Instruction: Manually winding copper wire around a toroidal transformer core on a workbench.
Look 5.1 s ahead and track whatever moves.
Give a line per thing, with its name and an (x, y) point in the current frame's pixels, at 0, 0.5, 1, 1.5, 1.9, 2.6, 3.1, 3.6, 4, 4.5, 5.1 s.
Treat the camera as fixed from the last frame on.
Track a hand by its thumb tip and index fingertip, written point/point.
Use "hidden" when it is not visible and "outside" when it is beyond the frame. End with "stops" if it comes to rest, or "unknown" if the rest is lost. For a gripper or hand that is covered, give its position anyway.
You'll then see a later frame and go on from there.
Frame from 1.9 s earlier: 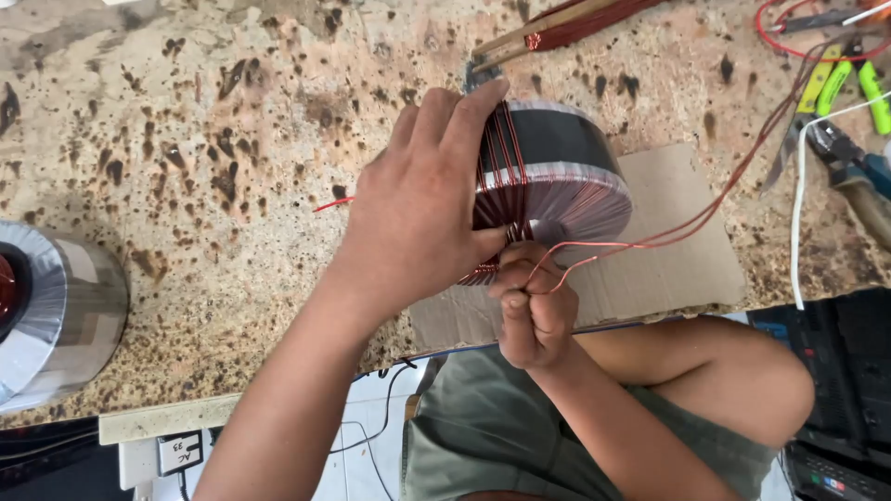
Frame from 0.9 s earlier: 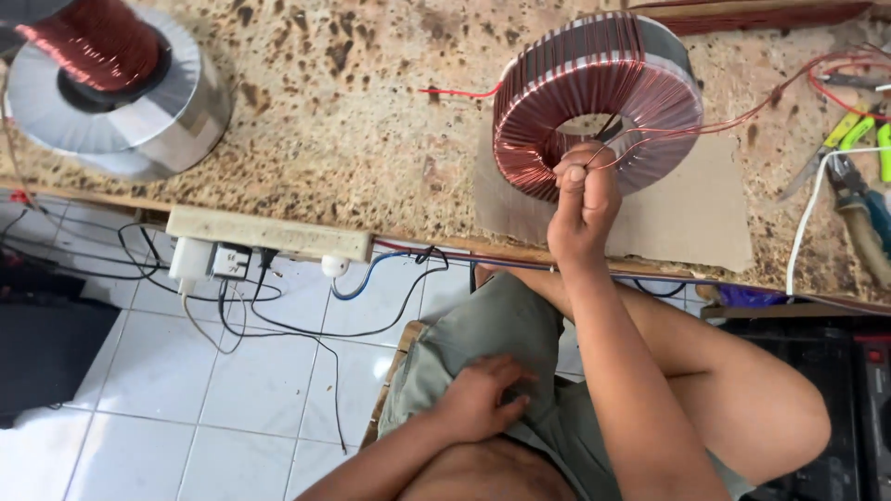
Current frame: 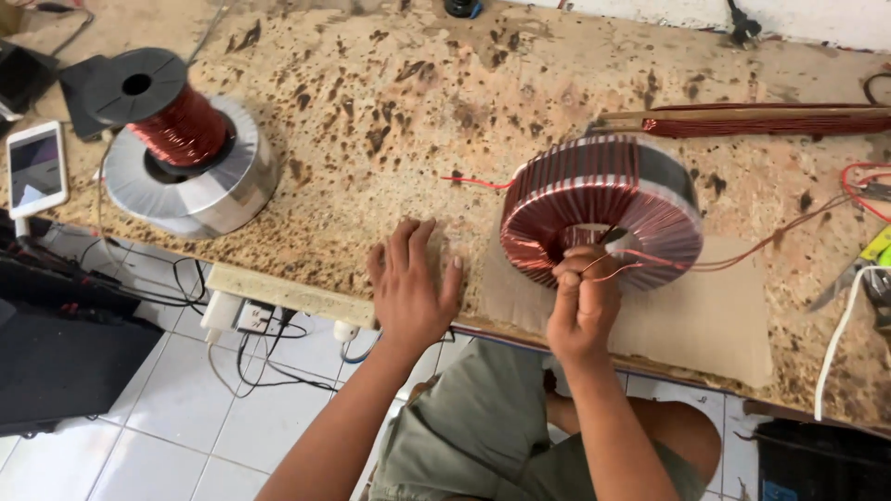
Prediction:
toroidal transformer core with copper windings: (601, 213) (605, 212) (610, 221) (613, 218) (630, 225) (633, 210) (621, 201) (604, 204) (606, 214) (602, 212) (616, 229)
wooden shuttle wound with copper wire: (773, 121) (773, 121) (773, 121) (773, 121) (773, 121) (737, 130) (799, 98) outside outside (684, 489) (601, 244)
loose strand of copper wire: (724, 262) (712, 262) (711, 266) (715, 278) (762, 365) (619, 365) stops
left hand: (456, 258)/(431, 224) (470, 266)/(436, 215) (614, 247)/(648, 123) (615, 245)/(636, 141) (614, 243)/(638, 142) (621, 237)/(637, 139) (618, 226)/(634, 135) (619, 210)/(619, 108) (623, 229)/(630, 126) (620, 209)/(613, 125) (608, 250)/(623, 147)
right hand: (573, 273)/(558, 276) (574, 275)/(557, 275) (575, 278)/(556, 279) (566, 284)/(552, 280) (601, 346)/(578, 330) outside outside outside outside outside (750, 242)/(729, 240)

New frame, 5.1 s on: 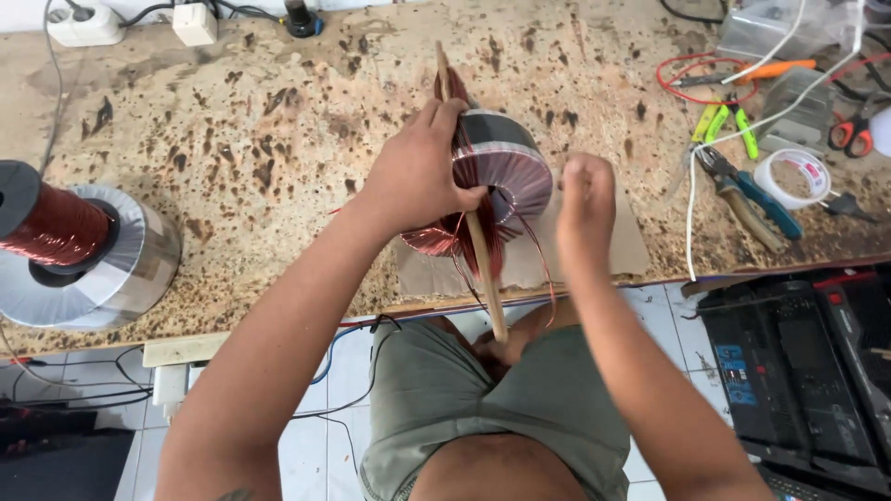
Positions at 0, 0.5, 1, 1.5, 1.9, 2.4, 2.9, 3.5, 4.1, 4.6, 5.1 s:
toroidal transformer core with copper windings: (480, 181) (494, 209) (497, 193) (482, 172) (479, 175) (478, 179) (479, 176) (476, 158) (477, 165) (476, 181) (475, 184)
wooden shuttle wound with copper wire: (471, 195) (471, 195) (471, 195) (473, 160) (551, 42) (544, 72) stops
loose strand of copper wire: (550, 285) (550, 285) (550, 285) (550, 285) (525, 85) (551, 35) (502, 46) (452, 75) (458, 3) outside outside
left hand: (481, 200)/(461, 112) (490, 238)/(482, 142) (491, 229)/(483, 139) (470, 209)/(468, 109) (479, 205)/(468, 110) (470, 204)/(464, 107) (469, 203)/(466, 107) (480, 184)/(467, 105) (478, 163)/(459, 84) (479, 177)/(464, 107) (477, 175)/(465, 111)
right hand: (575, 157)/(572, 160) (536, 170)/(517, 172) (553, 163)/(524, 164) (488, 120)/(483, 127) (550, 48)/(543, 61) outside (496, 98)/(493, 105) (448, 37)/(448, 23) outside outside outside

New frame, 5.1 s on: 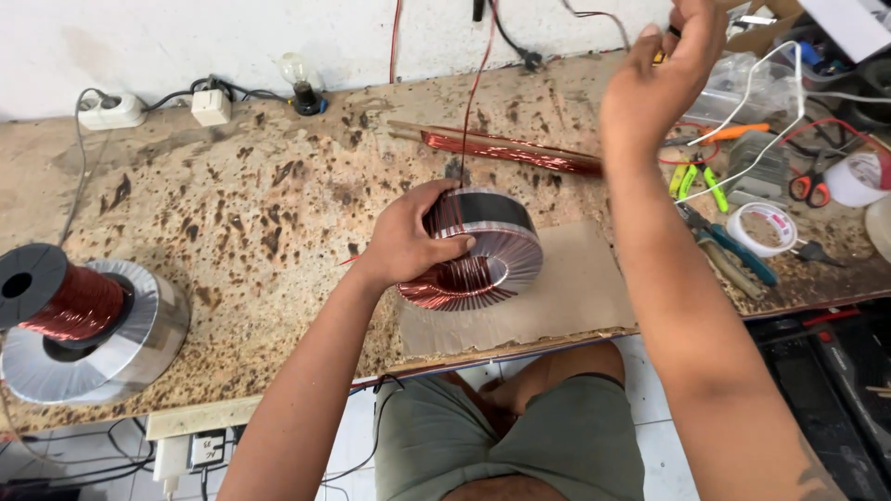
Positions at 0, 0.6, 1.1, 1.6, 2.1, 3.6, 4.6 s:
loose strand of copper wire: (480, 70) (482, 45) (484, 49) (475, 47) (562, 88) (570, 40) (565, 86)
right hand: (649, 39)/(660, 3) (622, 34)/(638, 4) (610, 22)/(610, 28) (565, 84)/(614, 18) (611, 135)/(591, 112) (646, 15)/outside (668, 59)/(695, 32)

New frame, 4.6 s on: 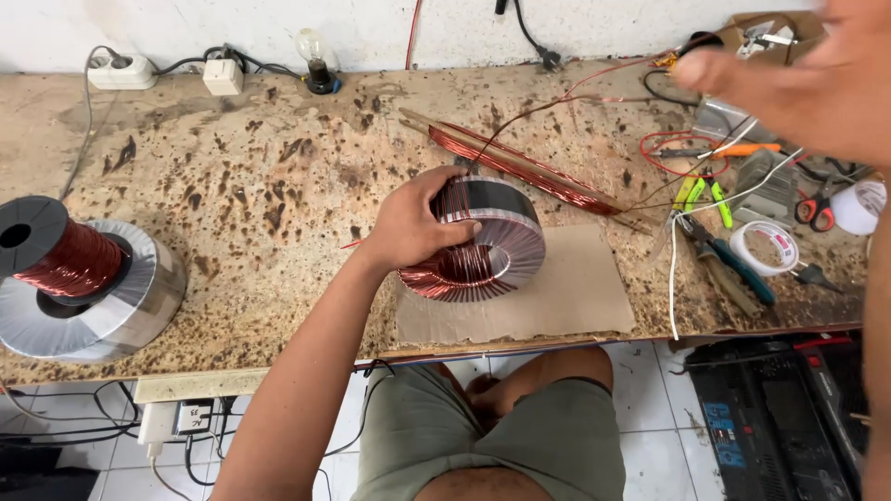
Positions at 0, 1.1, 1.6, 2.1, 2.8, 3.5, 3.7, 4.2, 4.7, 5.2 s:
toroidal transformer core with copper windings: (473, 239) (473, 241) (471, 240) (473, 239) (472, 239) (475, 238) (475, 240) (472, 237) (465, 238) (482, 257)
loose strand of copper wire: (592, 81) (573, 170) (635, 120) (577, 142) (611, 122) (603, 227) (560, 263) (552, 266) (597, 249) (614, 206)
left hand: (480, 229)/(465, 169) (479, 229)/(461, 169) (478, 229)/(460, 172) (482, 229)/(461, 168) (479, 229)/(461, 170) (480, 230)/(463, 171) (478, 230)/(461, 174) (477, 229)/(461, 173) (476, 228)/(461, 175) (504, 294)/(449, 192)
right hand: (696, 65)/(725, 40) (677, 196)/(676, 205) (643, 159)/(685, 31) (619, 245)/(620, 251) (671, 129)/(646, 49) (607, 253)/(605, 213) (591, 285)/(579, 319) (554, 343)/(574, 280) (488, 203)/(484, 175) (516, 208)/(503, 219)

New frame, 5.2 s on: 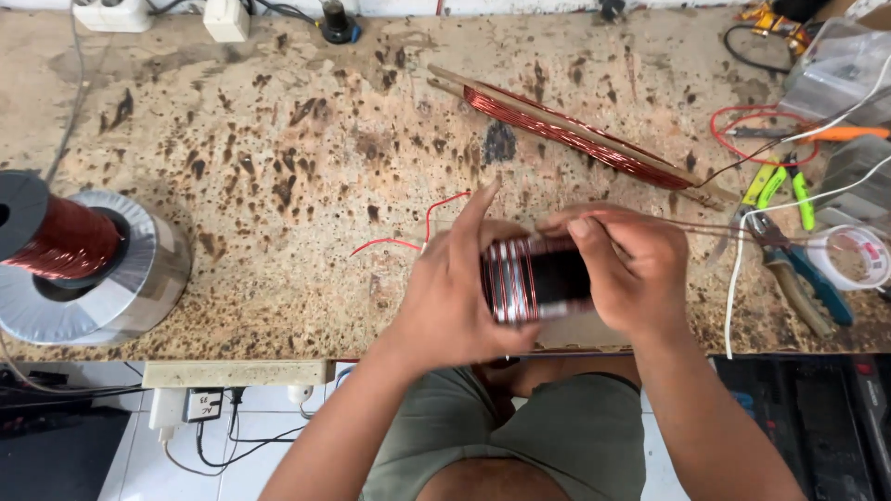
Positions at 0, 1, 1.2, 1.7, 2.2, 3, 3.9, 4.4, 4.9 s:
toroidal transformer core with copper windings: (522, 276) (521, 296) (528, 295) (521, 294) (521, 291) (520, 244) (522, 239) (522, 241) (525, 231)
loose strand of copper wire: (703, 230) (657, 279) (657, 286) (664, 248) (656, 222) (587, 68) (656, 264) (628, 291) (625, 306)
left hand: (546, 320)/(487, 195) (552, 356)/(513, 253) (549, 362)/(509, 268) (550, 357)/(503, 260) (546, 341)/(511, 228) (521, 272)/(498, 173) (541, 256)/(505, 179) (526, 262)/(508, 180) (503, 268)/(516, 166)
right hand: (571, 221)/(550, 227) (572, 297)/(582, 255) (575, 282)/(556, 279) (590, 260)/(574, 247) (577, 236)/(565, 236) (535, 102)/(504, 109) (591, 300)/(557, 309) (562, 345)/(534, 346) (520, 321)/(503, 321)

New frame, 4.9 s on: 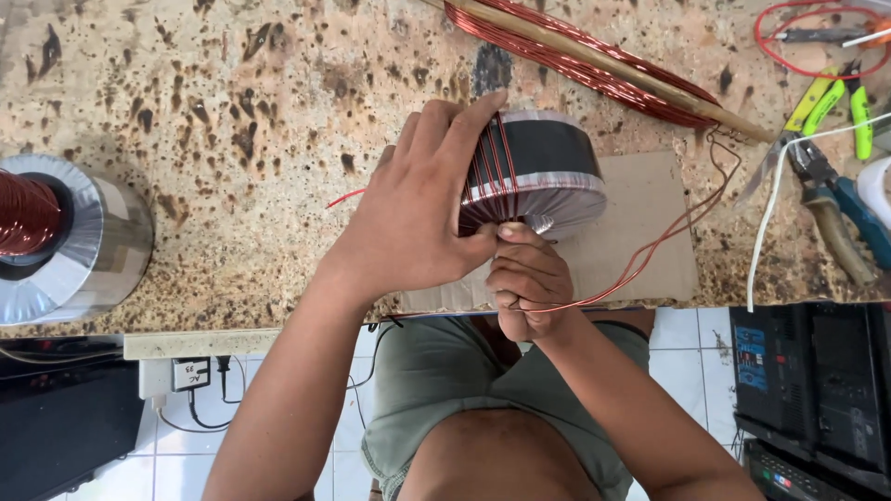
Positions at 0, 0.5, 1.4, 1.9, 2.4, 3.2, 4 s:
loose strand of copper wire: (633, 267) (620, 263) (631, 265) (632, 264) (637, 268) (621, 252) (650, 265)
left hand: (487, 229)/(499, 98) (492, 221)/(481, 91) (505, 224)/(473, 125) (487, 230)/(458, 131) (493, 230)/(468, 139) (504, 221)/(505, 106) (519, 220)/(503, 102)
right hand: (510, 287)/(493, 283) (496, 258)/(486, 252) (506, 272)/(487, 252) (502, 277)/(482, 256) (498, 276)/(485, 253) (497, 272)/(482, 269) (491, 283)/(484, 287)

